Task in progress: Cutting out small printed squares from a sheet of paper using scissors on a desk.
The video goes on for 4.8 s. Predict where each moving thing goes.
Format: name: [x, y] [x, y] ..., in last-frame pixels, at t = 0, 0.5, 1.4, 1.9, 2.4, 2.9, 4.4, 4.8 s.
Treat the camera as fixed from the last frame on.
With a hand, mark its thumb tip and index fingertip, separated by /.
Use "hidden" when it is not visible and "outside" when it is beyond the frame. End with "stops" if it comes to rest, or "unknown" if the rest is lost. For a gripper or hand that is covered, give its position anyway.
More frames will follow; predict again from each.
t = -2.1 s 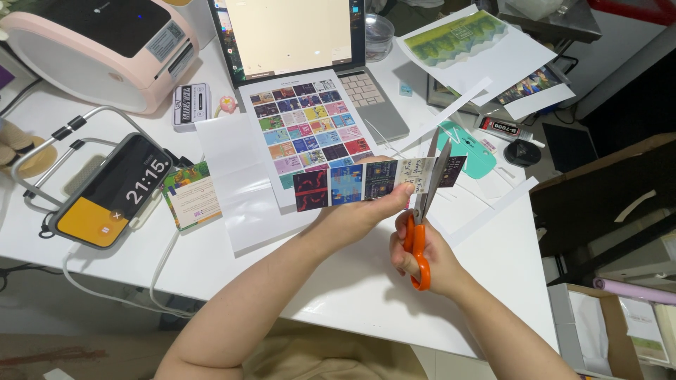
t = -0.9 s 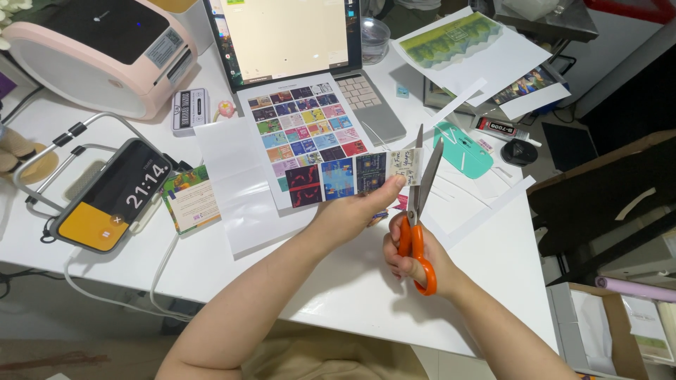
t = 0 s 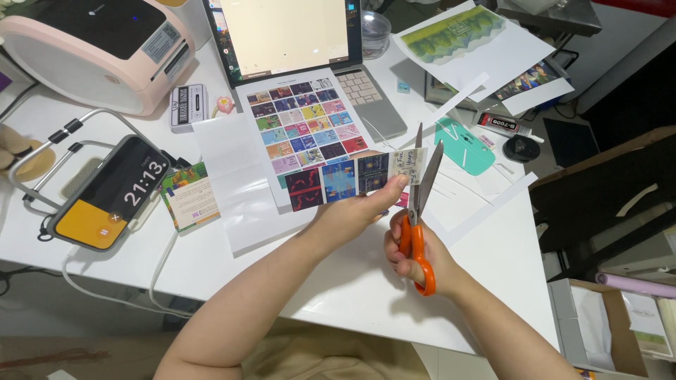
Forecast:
left hand: [405, 195]/[394, 167] [407, 196]/[396, 166] [406, 195]/[398, 166] [407, 194]/[400, 166] [408, 193]/[403, 165] [407, 194]/[402, 167] [401, 200]/[400, 179] [402, 190]/[399, 179]
right hand: [398, 273]/[394, 237] [394, 271]/[395, 238] [385, 264]/[394, 239] [383, 262]/[394, 239] [381, 259]/[393, 239] [380, 257]/[394, 239] [395, 284]/[395, 240] [394, 282]/[397, 241]

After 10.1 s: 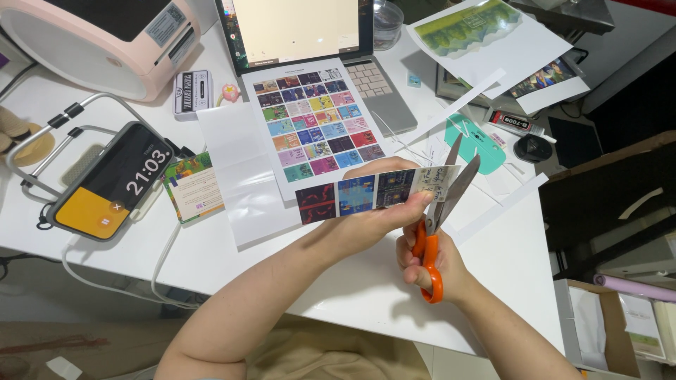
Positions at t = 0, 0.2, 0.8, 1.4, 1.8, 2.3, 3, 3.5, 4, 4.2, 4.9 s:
orange-handled scissors: [431, 229] [430, 229] [430, 226] [430, 226] [429, 224] [429, 223] [427, 219] [427, 218] [427, 208] [446, 199] [511, 187]
paper strip of printed squares: [376, 191] [375, 191] [374, 191] [374, 192] [375, 190] [374, 190] [374, 186] [375, 184] [377, 173] [380, 171] [403, 188]
left hand: [427, 195]/[426, 178] [426, 196]/[427, 179] [426, 195]/[426, 178] [425, 193]/[426, 177] [425, 192]/[426, 178] [424, 193]/[425, 178] [420, 189]/[420, 179] [420, 191]/[417, 181] [429, 186]/[422, 174] [431, 185]/[420, 173] [441, 204]/[419, 196]
right hand: [401, 277]/[410, 244] [399, 275]/[409, 245] [396, 270]/[409, 244] [395, 265]/[411, 241] [394, 264]/[411, 243] [394, 260]/[410, 240] [393, 254]/[409, 238] [393, 250]/[410, 236] [394, 241]/[410, 230] [409, 227]/[423, 220] [451, 197]/[473, 188]

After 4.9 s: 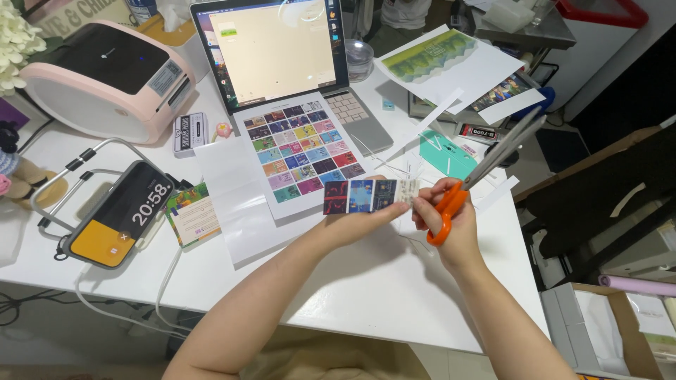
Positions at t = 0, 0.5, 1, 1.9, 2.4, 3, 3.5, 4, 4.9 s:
orange-handled scissors: [465, 186] [482, 184] [507, 182] [395, 221] [398, 226] stops
paper strip of printed squares: [372, 195] [387, 189] [375, 175] [360, 178] [365, 186] stops
left hand: [405, 205]/[388, 202] [399, 196]/[389, 195] [385, 182]/[377, 179] [376, 182]/[379, 194] [381, 187]/[376, 196] [385, 190]/[372, 202] stops
right hand: [417, 200]/[434, 190] [431, 193]/[452, 185] [450, 181]/[476, 180] [379, 269]/[374, 240] [386, 275]/[382, 248] [385, 276]/[381, 249] [385, 274]/[385, 249] [382, 272]/[386, 250] [377, 269]/[386, 251]

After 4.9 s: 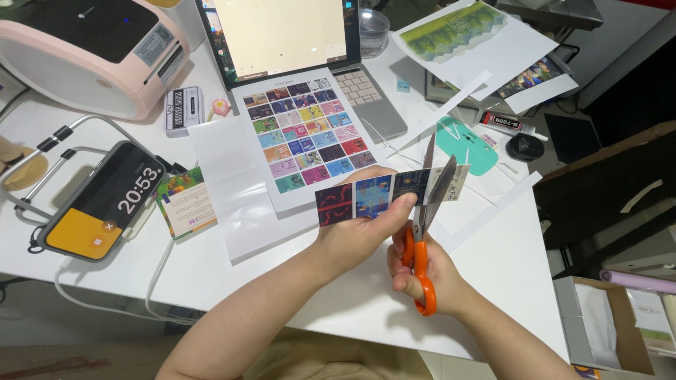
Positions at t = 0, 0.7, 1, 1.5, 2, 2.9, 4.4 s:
paper strip of printed squares: [391, 193] [390, 193] [387, 194] [385, 194] [380, 193] [378, 188] [371, 177]
left hand: [411, 197]/[392, 213] [410, 194]/[388, 213] [410, 195]/[393, 211] [411, 196]/[394, 210] [416, 197]/[408, 192] [412, 191]/[400, 186] [424, 191]/[392, 190]
right hand: [395, 284]/[403, 258] [392, 281]/[399, 258] [391, 279]/[400, 258] [389, 277]/[401, 258] [380, 274]/[396, 254] [379, 262]/[394, 248] [391, 272]/[393, 243]

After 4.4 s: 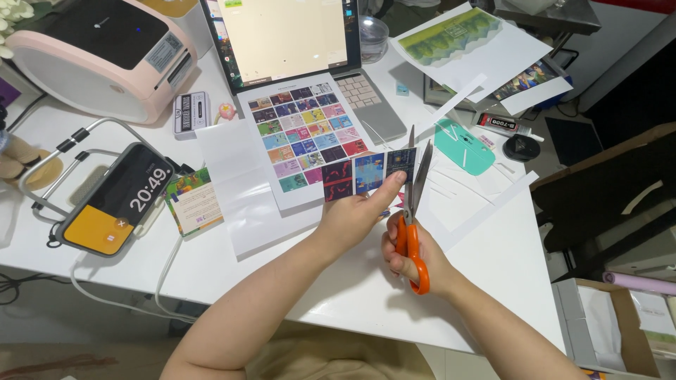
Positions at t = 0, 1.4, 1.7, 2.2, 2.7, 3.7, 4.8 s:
left hand: [416, 185]/[387, 186] [405, 187]/[389, 169] [405, 188]/[388, 165] [403, 194]/[388, 175] [402, 192]/[389, 173] [400, 193]/[394, 179] [404, 187]/[396, 181]
right hand: [388, 264]/[390, 238] [382, 264]/[389, 240] [379, 263]/[390, 242] [377, 261]/[390, 241] [377, 259]/[390, 241] [375, 255]/[389, 243] [376, 250]/[392, 240]

